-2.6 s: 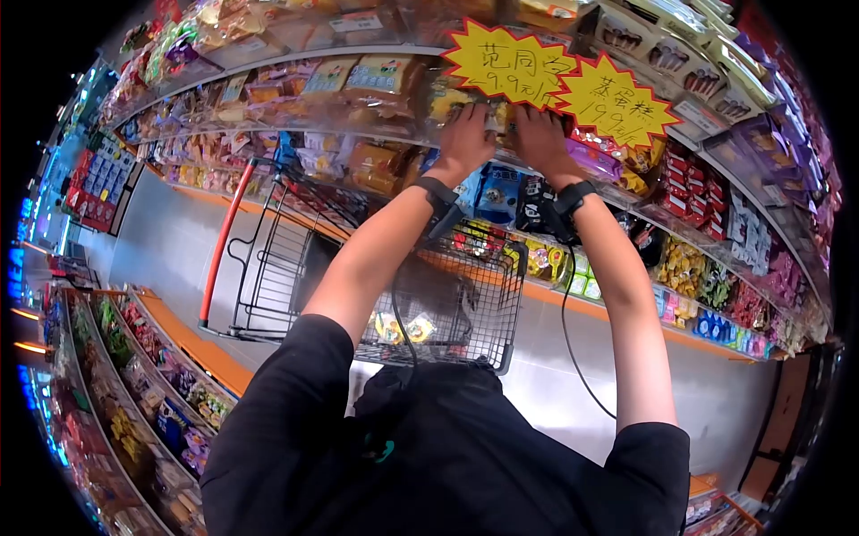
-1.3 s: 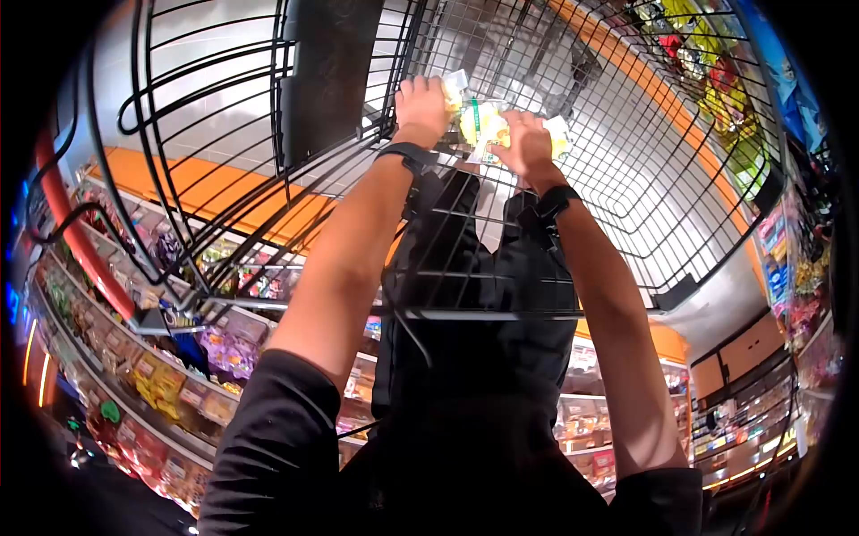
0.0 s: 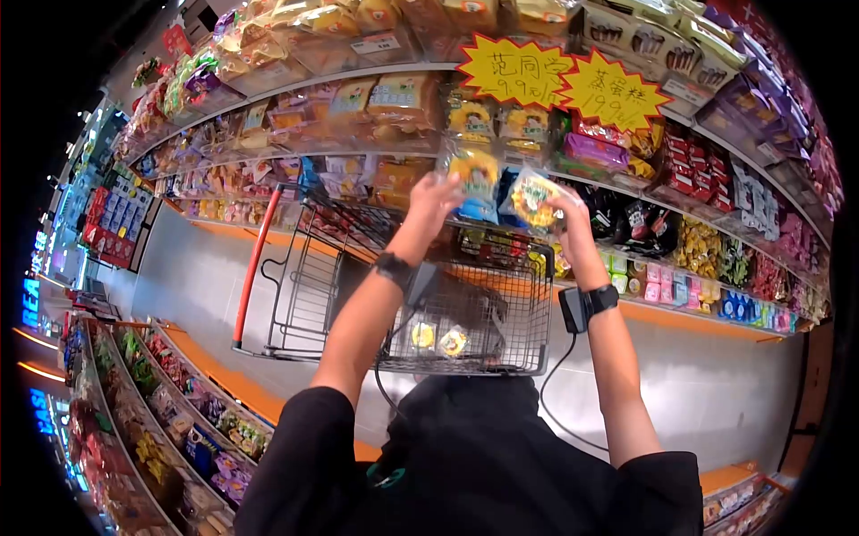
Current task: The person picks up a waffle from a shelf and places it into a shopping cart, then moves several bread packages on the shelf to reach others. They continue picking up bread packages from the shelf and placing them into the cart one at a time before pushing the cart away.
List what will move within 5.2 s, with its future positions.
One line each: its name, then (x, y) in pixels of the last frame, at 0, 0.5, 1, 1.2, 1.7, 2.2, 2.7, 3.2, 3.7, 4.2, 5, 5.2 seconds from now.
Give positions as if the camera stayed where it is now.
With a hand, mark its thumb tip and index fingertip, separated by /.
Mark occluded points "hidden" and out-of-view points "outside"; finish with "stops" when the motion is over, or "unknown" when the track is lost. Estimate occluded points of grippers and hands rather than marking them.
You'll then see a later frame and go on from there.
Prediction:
yellow cake in clear wrapper: (475, 180) (474, 139) (465, 119) (464, 115) (465, 106) (463, 111) stops
yellow cake in clear wrapper: (537, 201) (506, 204) hidden hidden hidden hidden hidden hidden hidden hidden (493, 171) (497, 171)
left hand: (455, 177)/(452, 172) (457, 150)/(454, 144) (463, 127)/(462, 126) (463, 121)/(461, 123) (463, 117)/(460, 114) (460, 134)/(442, 117) (463, 141)/(438, 119) (459, 159)/(458, 129) (458, 158)/(454, 133) (456, 155)/(456, 128) (454, 163)/(455, 138) (461, 156)/(454, 132)
right hand: (551, 201)/(550, 187) (498, 178)/(499, 180) (483, 140)/(488, 104) (485, 134)/(484, 103) (481, 119)/(481, 106) (470, 135)/(485, 103) (475, 132)/(487, 108) (472, 131)/(488, 115) (471, 132)/(488, 105) (480, 128)/(493, 126) (489, 134)/(489, 133) (487, 136)/(492, 133)

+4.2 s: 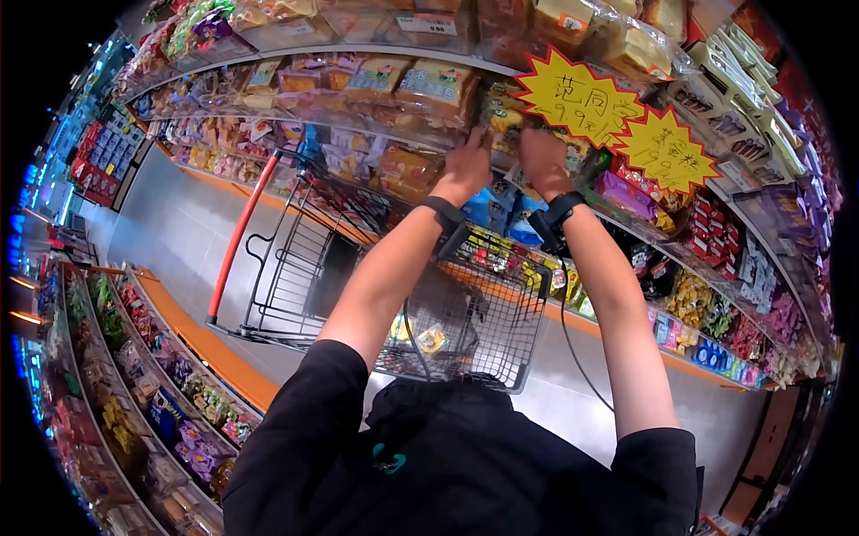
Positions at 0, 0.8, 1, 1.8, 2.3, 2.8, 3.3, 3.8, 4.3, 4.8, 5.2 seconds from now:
yellow cake in clear wrapper: (505, 125) (501, 125) (502, 126) (502, 124) (502, 120) (502, 120) (506, 123) (500, 123) (515, 129) (521, 134) hidden
yellow cake in clear wrapper: hidden (519, 192) (523, 192) (523, 175) (523, 174) (522, 173) (522, 178) (517, 176) (537, 198) (552, 210) (570, 205)
left hand: (483, 164)/(489, 134) (479, 172)/(486, 145) (489, 167)/(486, 139) (492, 140)/(480, 125) (491, 146)/(482, 134) (494, 155)/(496, 146) (500, 152)/(497, 145) (496, 145)/(486, 132) (494, 132)/(503, 117) (506, 140)/(510, 121) (546, 156)/(545, 126)
right hand: (515, 142)/(529, 142) (524, 151)/(524, 149) (521, 152)/(526, 149) (512, 138)/(528, 135) (516, 126)/(528, 122) (514, 130)/(529, 121) (515, 140)/(526, 134) (514, 139)/(520, 131) (531, 154)/(540, 125) (561, 166)/(581, 145) (573, 165)/(587, 142)

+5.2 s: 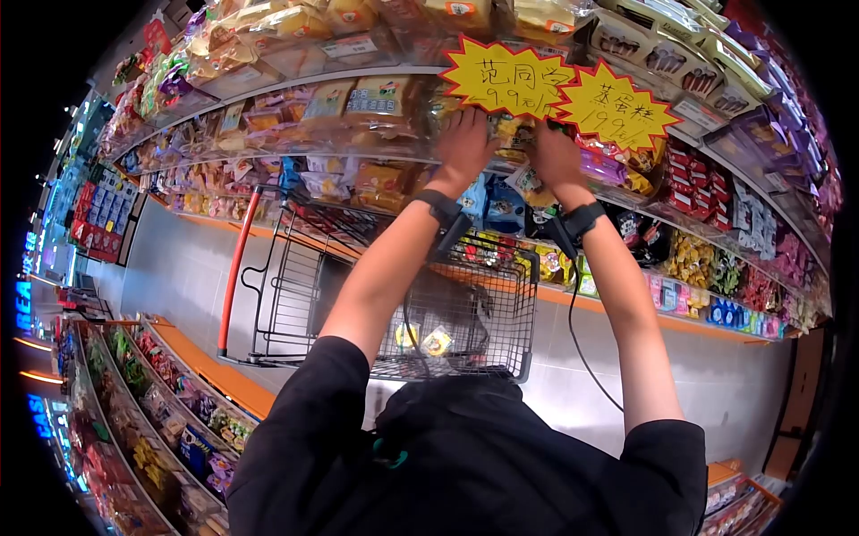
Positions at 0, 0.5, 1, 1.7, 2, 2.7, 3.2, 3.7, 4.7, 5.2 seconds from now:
yellow cake in clear wrapper: (532, 186) (526, 185) (523, 178) (526, 187) (532, 182) (496, 182) (477, 180) (438, 147) (435, 185) (441, 111)
left hand: (496, 143)/(486, 114) (491, 139)/(483, 113) (480, 126)/(479, 114) (490, 129)/(487, 123) (487, 127)/(493, 112) (460, 133)/(458, 116) (445, 127)/(449, 115) (422, 144)/(426, 139) (427, 162)/(432, 158) (439, 129)/(415, 104)
right hand: (527, 146)/(537, 120) (518, 142)/(533, 125) (511, 137)/(516, 128) (507, 146)/(510, 123) (524, 144)/(532, 128) (494, 140)/(500, 115) (498, 137)/(498, 150) (457, 142)/(477, 135) (456, 156)/(464, 155) (463, 107)/(477, 104)

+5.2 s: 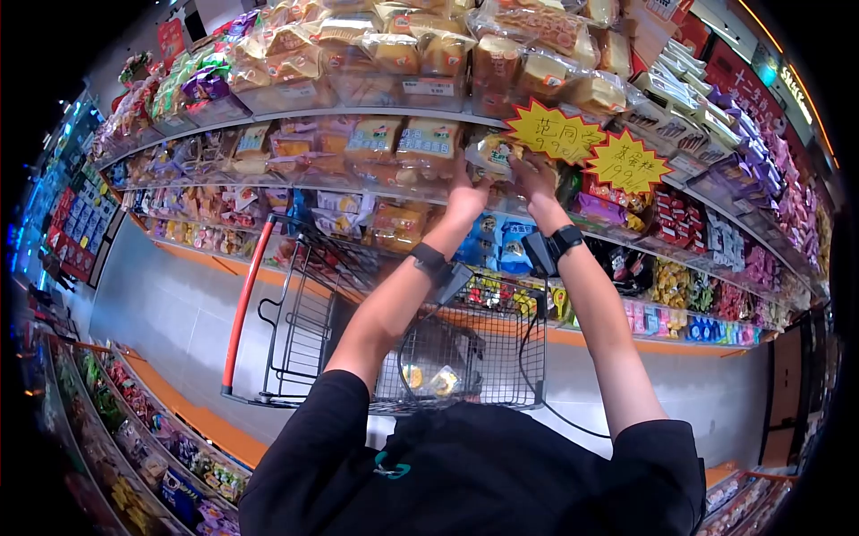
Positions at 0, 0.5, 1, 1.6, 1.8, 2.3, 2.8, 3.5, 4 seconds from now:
yellow cake in clear wrapper: (443, 382) (443, 382) (443, 382) (443, 382) (443, 382) (443, 382) (446, 378) (438, 371) (490, 307)
left hand: (490, 174)/(467, 150) (503, 178)/(481, 147) (501, 183)/(486, 151) (474, 221)/(474, 207) (467, 227)/(465, 213) (454, 247)/(452, 236) (420, 354)/(415, 349) (435, 373)/(432, 358) (495, 304)/(488, 295)
right hand: (512, 157)/(518, 155) (505, 141)/(512, 140) (520, 159)/(521, 157) (510, 166)/(513, 164) (509, 156)/(514, 152) (511, 188)/(508, 191) (446, 355)/(455, 355) (445, 369)/(447, 365) (502, 307)/(503, 298)

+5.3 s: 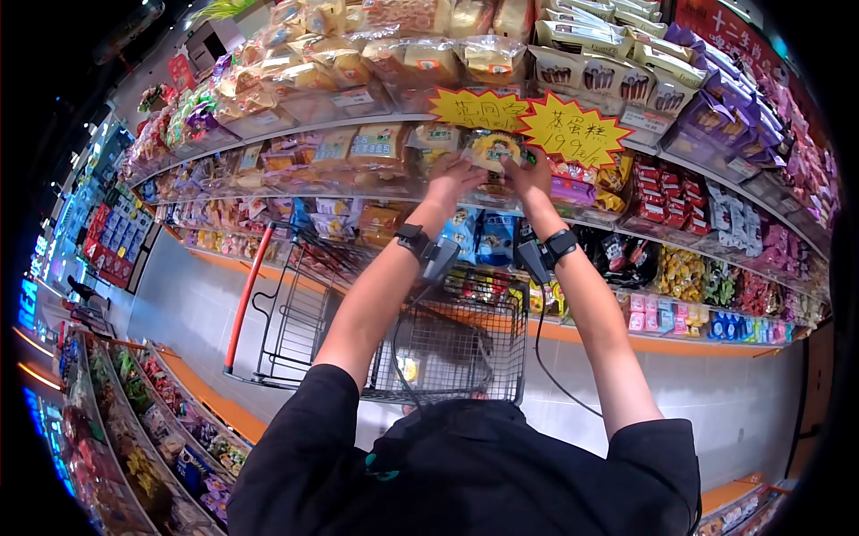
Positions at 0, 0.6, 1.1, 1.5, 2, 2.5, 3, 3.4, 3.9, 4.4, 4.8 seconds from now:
yellow cake in clear wrapper: (495, 151) (493, 155) (492, 171) (492, 171) (492, 171) (492, 171) (492, 171) (492, 171) hidden hidden hidden
yellow cake in clear wrapper: (408, 368) (408, 368) (408, 368) (408, 368) (410, 368) (412, 353) (450, 287) (481, 229) (439, 162) (435, 141) (437, 138)
left hand: (466, 157)/(469, 156) (479, 149)/(474, 140) (446, 212)/(444, 203) (413, 329)/(411, 324) (405, 370)/(401, 354) (403, 354)/(399, 349) (425, 285)/(425, 283) (451, 225)/(445, 206) (426, 178)/(428, 175) (428, 146)/(422, 142) (434, 135)/(421, 130)
right hand: (502, 157)/(521, 148) (504, 150)/(515, 143) (506, 188)/(523, 175) (455, 308)/(460, 304) (416, 364)/(424, 364) (413, 357)/(413, 349) (457, 284)/(464, 276) (487, 225)/(501, 212) (455, 173)/(457, 171) (453, 133)/(458, 132) (445, 132)/(453, 128)

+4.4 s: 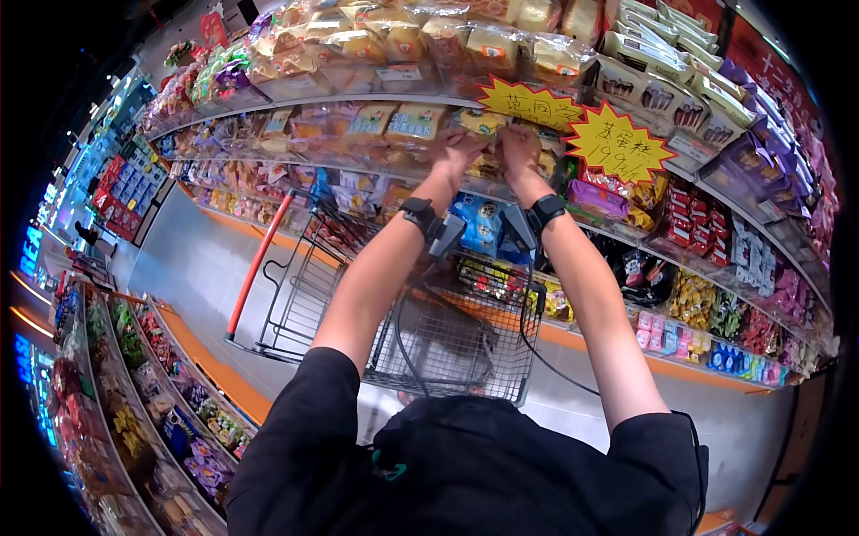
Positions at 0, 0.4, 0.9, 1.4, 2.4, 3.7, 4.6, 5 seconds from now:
yellow cake in clear wrapper: (481, 130) (482, 127) (473, 138) (464, 138) (479, 136) hidden hidden hidden
left hand: (472, 134)/(466, 129) (480, 124)/(466, 117) (457, 147)/(451, 135) (448, 135)/(439, 128) (474, 138)/(474, 110) (493, 140)/(484, 124) (492, 134)/(495, 116) (490, 138)/(492, 118)
right hand: (500, 125)/(504, 125) (493, 123)/(500, 120) (496, 146)/(496, 149) (487, 151)/(485, 149) (488, 120)/(485, 121) (546, 144)/(553, 139) (530, 177)/(539, 156) (535, 172)/(535, 159)

